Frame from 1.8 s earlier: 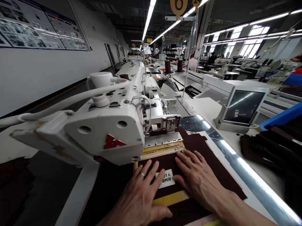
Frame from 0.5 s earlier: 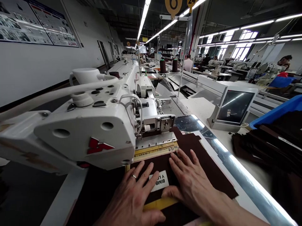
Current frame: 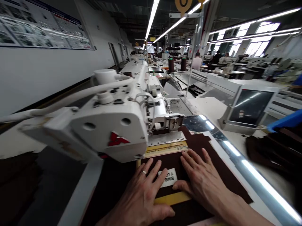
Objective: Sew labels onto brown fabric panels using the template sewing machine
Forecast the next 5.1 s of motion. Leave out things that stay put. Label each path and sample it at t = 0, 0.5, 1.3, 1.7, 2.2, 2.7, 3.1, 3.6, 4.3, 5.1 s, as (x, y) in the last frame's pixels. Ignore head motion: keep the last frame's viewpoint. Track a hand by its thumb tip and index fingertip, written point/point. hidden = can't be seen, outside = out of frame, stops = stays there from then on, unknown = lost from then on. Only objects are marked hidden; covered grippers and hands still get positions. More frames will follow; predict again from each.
brown fabric panel with white label: (167, 174) (168, 177) (166, 177) (162, 177) (154, 179) (145, 181) (135, 183) (122, 186) (112, 188) (112, 189)
left hand: (172, 216)/(168, 171) (177, 225)/(169, 172) (172, 224)/(167, 173) (167, 223)/(164, 172) outside/(157, 172) outside/(158, 171) outside/(158, 169) outside/(155, 170) outside/(147, 172) (140, 191)/(147, 173)
right hand: (174, 185)/(181, 157) (177, 185)/(182, 160) (173, 185)/(179, 161) (169, 185)/(176, 161) (162, 185)/(169, 162) (154, 184)/(161, 165) (152, 183)/(155, 168) (150, 184)/(149, 174) (162, 194)/(156, 189) (162, 193)/(156, 189)

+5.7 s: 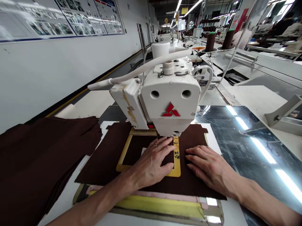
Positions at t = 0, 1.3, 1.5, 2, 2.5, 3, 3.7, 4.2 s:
brown fabric panel with white label: (149, 154) (143, 156) (142, 156) (145, 153) (145, 152) (146, 152) stops
left hand: (169, 164)/(176, 152) (161, 176)/(168, 171) (160, 171)/(168, 166) (164, 162)/(172, 156) (167, 156)/(174, 146) (167, 161)/(174, 158) (170, 177)/(175, 172) (163, 179)/(173, 178)
right hand: (192, 166)/(185, 161) (171, 175)/(176, 178) (169, 171)/(175, 175) (170, 173)/(169, 169) (167, 177)/(172, 176) (167, 179)/(173, 179) (180, 166)/(179, 171) (176, 175)/(169, 174)

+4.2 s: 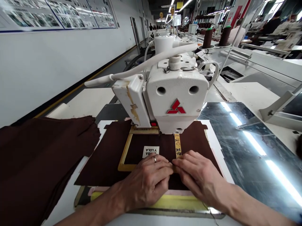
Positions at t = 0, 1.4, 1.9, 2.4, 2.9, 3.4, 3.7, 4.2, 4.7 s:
brown fabric panel with white label: (151, 151) (150, 152) (151, 149) (150, 146) (152, 140) (154, 135) (155, 132) (155, 130) (153, 132)
left hand: (167, 175)/(177, 174) (165, 160)/(172, 154) (165, 157)/(173, 151) (167, 152)/(174, 147) (164, 152)/(170, 146) (166, 144)/(172, 139) (167, 140)/(172, 136) (146, 148)/(153, 141) (112, 161)/(117, 149)
right hand: (180, 171)/(173, 170) (172, 171)/(171, 172) (171, 170)/(169, 169) (172, 164)/(172, 167) (173, 156)/(172, 157) (175, 155)/(172, 152) (177, 158)/(174, 157) (177, 161)/(178, 165) (213, 164)/(205, 161)

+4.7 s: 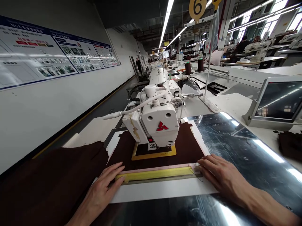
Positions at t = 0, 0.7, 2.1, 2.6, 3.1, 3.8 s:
brown fabric panel with white label: (153, 148) (182, 140) (175, 215) (171, 212) outside outside
left hand: (121, 179)/(125, 167) (141, 173)/(141, 159) unknown
right hand: (202, 168)/(197, 167) (234, 158)/(229, 154) (260, 220)/(253, 217) (225, 222)/(212, 206) outside outside

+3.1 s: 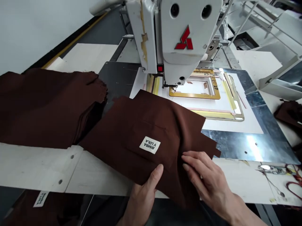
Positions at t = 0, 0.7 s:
right hand: (189, 168)/(180, 159) (168, 169)/(164, 165)

